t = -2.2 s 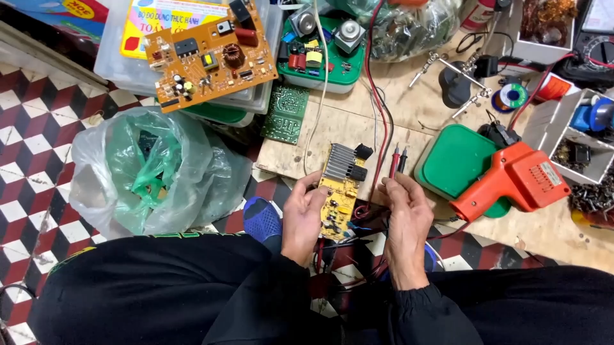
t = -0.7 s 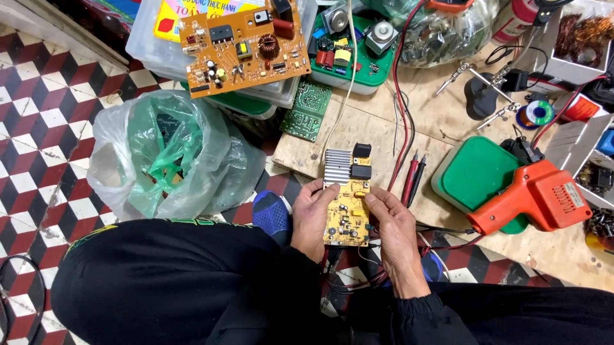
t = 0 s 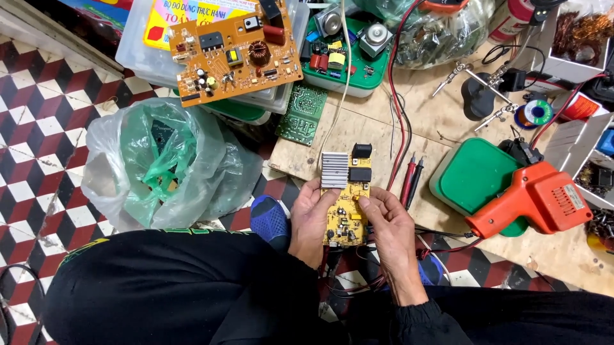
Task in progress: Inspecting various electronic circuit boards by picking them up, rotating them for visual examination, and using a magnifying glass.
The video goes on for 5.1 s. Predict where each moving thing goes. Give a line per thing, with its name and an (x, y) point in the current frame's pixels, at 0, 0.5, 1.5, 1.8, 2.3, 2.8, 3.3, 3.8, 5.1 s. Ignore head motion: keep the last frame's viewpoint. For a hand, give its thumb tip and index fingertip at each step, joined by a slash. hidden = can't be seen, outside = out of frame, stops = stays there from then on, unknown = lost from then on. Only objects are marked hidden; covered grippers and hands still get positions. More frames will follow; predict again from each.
small yellow circuit board with silver heatsink: (345, 196) (345, 197) (343, 194) (343, 195) (348, 193) (350, 196) (350, 200) (350, 202) (361, 152)
right hand: (361, 201)/(366, 188) (369, 199)/(365, 188) (365, 200)/(363, 187) (366, 199)/(364, 185) (365, 198)/(365, 188) (377, 189)/(373, 178) (376, 191)/(377, 180) (375, 192)/(376, 179) (384, 152)/(383, 143)

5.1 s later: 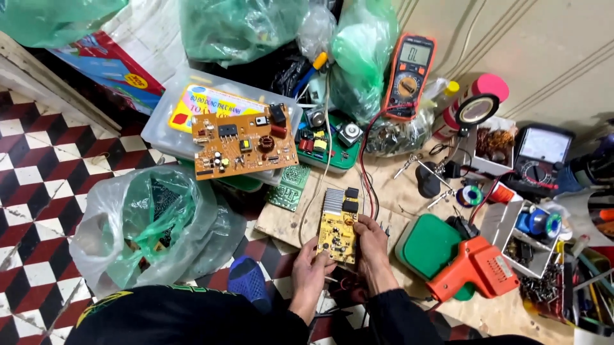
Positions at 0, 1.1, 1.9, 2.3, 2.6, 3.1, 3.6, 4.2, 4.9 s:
small yellow circuit board with silver heatsink: (339, 226) (336, 208) (335, 203) stops
large yellow circuit board with green underside: hidden hidden hidden hidden hidden hidden hidden (153, 248) (169, 232)
left hand: (325, 254)/(318, 240) (336, 253)/(329, 230) (290, 228)/(309, 248) (289, 242)/(271, 223) (286, 228)/(287, 232) (272, 235)/(288, 240) (131, 268)/(138, 267) (119, 231)/(121, 219) (193, 241)/(163, 234)
right hand: (359, 226)/(357, 217) (364, 208)/(365, 195) (328, 256)/(340, 229) (317, 270)/(327, 243) (327, 263)/(338, 241) (324, 256)/(333, 244) (239, 253)/(237, 239) (179, 239)/(210, 244) (207, 232)/(201, 211)

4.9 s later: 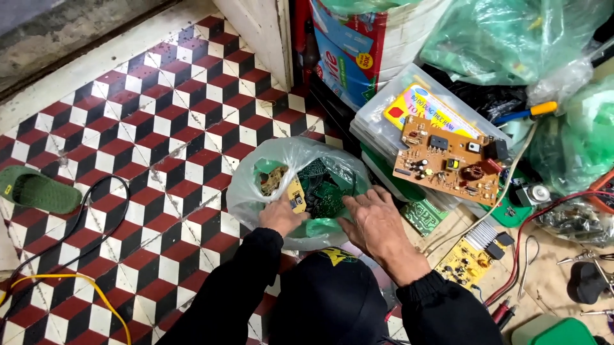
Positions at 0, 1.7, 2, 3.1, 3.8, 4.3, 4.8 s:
large yellow circuit board with green underside: (296, 195) (280, 207) (280, 207) (262, 187) (295, 193) (487, 260) (550, 323)
clear and green plastic bag of circuit boards: (299, 194) (331, 216) stops
left hand: (309, 213)/(285, 191) (319, 227)/(308, 210) (316, 217)/(328, 205) (244, 180)/(240, 173) (259, 162)/(272, 151) (431, 235)/(449, 193) outside

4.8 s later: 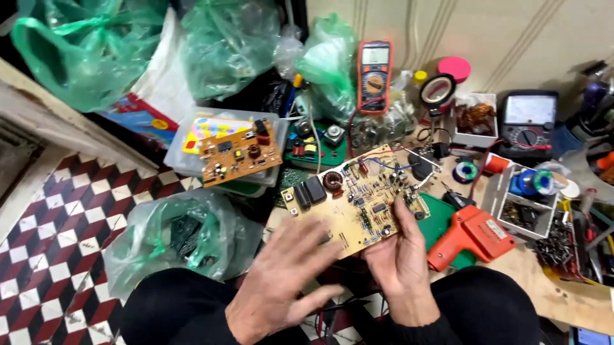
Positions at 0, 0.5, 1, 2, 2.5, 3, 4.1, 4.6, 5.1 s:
large yellow circuit board with green underside: (355, 201) (367, 204) (338, 203) (340, 208) (341, 209) (341, 210) (340, 209) (342, 215) (345, 215)
left hand: (331, 278)/(337, 239) (320, 216)/(328, 205) (297, 226)/(305, 216) (304, 232)/(310, 219) (305, 234)/(312, 221) (305, 235)/(310, 221) (306, 236)/(311, 221) (313, 241)/(316, 223) (315, 241)/(317, 224)
right hand: (397, 202)/(378, 189) (398, 215)/(387, 202) (365, 227)/(364, 229) (369, 230)/(370, 234) (370, 230)/(369, 232) (377, 230)/(371, 228) (361, 236)/(362, 220) (363, 233)/(367, 224) (368, 229)/(366, 220)

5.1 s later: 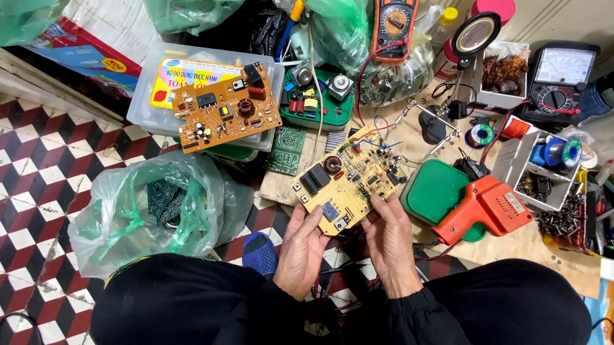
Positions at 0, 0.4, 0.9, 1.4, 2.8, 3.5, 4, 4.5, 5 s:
right hand: (376, 200)/(373, 189) (377, 201)/(375, 189) (395, 198)/(383, 197) (393, 197)/(385, 198) (390, 199)/(381, 197) stops

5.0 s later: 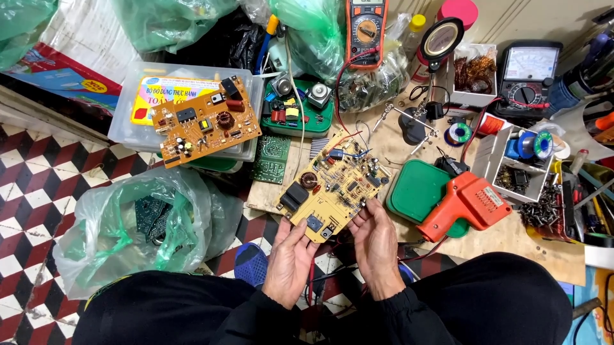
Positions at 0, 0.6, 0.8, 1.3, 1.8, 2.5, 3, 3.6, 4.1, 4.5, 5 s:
left hand: (303, 225)/(301, 208) (303, 225)/(302, 209) (303, 226)/(302, 211) (302, 226)/(302, 211) (301, 226)/(301, 210) (301, 228)/(301, 211) (298, 228)/(298, 210) (297, 228)/(295, 214) (296, 227)/(294, 214) (295, 228)/(292, 215) (290, 229)/(288, 216)
right hand: (371, 203)/(361, 200) (372, 204)/(362, 200) (371, 205)/(360, 201) (371, 205)/(360, 202) (371, 206)/(360, 202) (370, 207)/(358, 202) (367, 207)/(355, 203) (366, 208)/(357, 205) (365, 207)/(357, 208) (365, 207)/(355, 208) (362, 209)/(357, 214)

